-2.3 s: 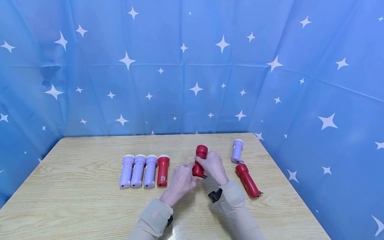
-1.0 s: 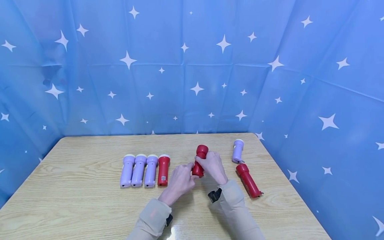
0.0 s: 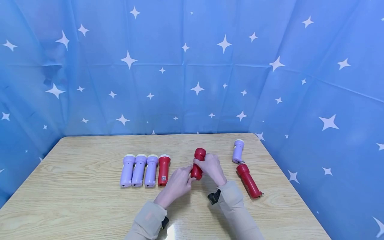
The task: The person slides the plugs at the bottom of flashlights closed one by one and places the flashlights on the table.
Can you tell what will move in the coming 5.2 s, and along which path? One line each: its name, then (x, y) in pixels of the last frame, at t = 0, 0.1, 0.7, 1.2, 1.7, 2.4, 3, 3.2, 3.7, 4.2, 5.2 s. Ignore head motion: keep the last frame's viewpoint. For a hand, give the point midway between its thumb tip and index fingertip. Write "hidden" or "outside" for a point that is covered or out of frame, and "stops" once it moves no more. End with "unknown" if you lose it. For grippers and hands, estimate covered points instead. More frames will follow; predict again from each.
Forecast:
red flashlight: (198, 164) (198, 164) (189, 168) (178, 169) stops
red flashlight: (249, 181) (249, 181) (249, 181) (249, 181) (249, 181) (249, 181) (249, 181) (249, 181) (248, 180) (248, 180) (227, 173)
left hand: (199, 172) (198, 172) (172, 165) (169, 169) stops
right hand: (202, 162) (202, 163) (192, 167) (181, 169) (178, 170) (184, 169) (220, 159) (232, 160) (249, 173) (250, 175) (232, 166)

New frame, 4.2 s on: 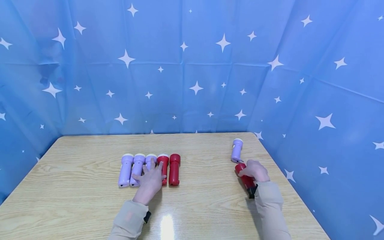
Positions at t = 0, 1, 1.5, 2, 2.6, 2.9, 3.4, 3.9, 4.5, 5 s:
red flashlight: (247, 179) (226, 173) (216, 169) (208, 168) (203, 167) stops
left hand: (167, 169) (172, 171) (183, 171) (201, 175) (208, 178) (207, 178) (206, 176) stops
right hand: (249, 174) (230, 166) (221, 161) (214, 160) (210, 159) stops

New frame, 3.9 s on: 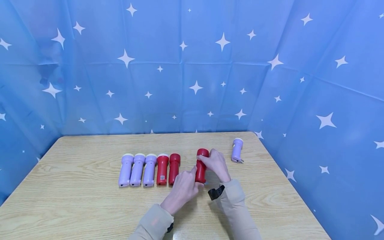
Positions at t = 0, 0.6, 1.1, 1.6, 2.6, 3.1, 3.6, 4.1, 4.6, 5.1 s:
red flashlight: (202, 166) (202, 166) (201, 166) (202, 166) (201, 167) (199, 168) (188, 169) (185, 169) stops
left hand: (204, 174) (204, 175) (203, 174) (202, 174) (202, 175) (186, 171) (183, 172) (186, 171) (189, 173) (192, 175)
right hand: (208, 158) (208, 158) (208, 158) (208, 157) (208, 159) (204, 160) (192, 160) (189, 161) (201, 155) (242, 143)

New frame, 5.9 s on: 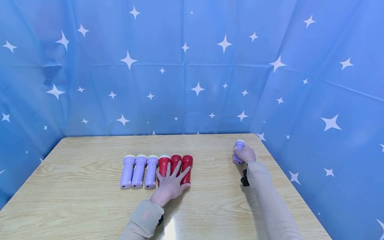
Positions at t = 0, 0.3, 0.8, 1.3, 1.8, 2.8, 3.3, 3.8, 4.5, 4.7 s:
lavender flashlight with white rim: (238, 152) (238, 153) (232, 154) (216, 155) (205, 161) (199, 163) stops
right hand: (243, 152) (243, 152) (237, 154) (221, 156) (209, 161) (203, 163) stops

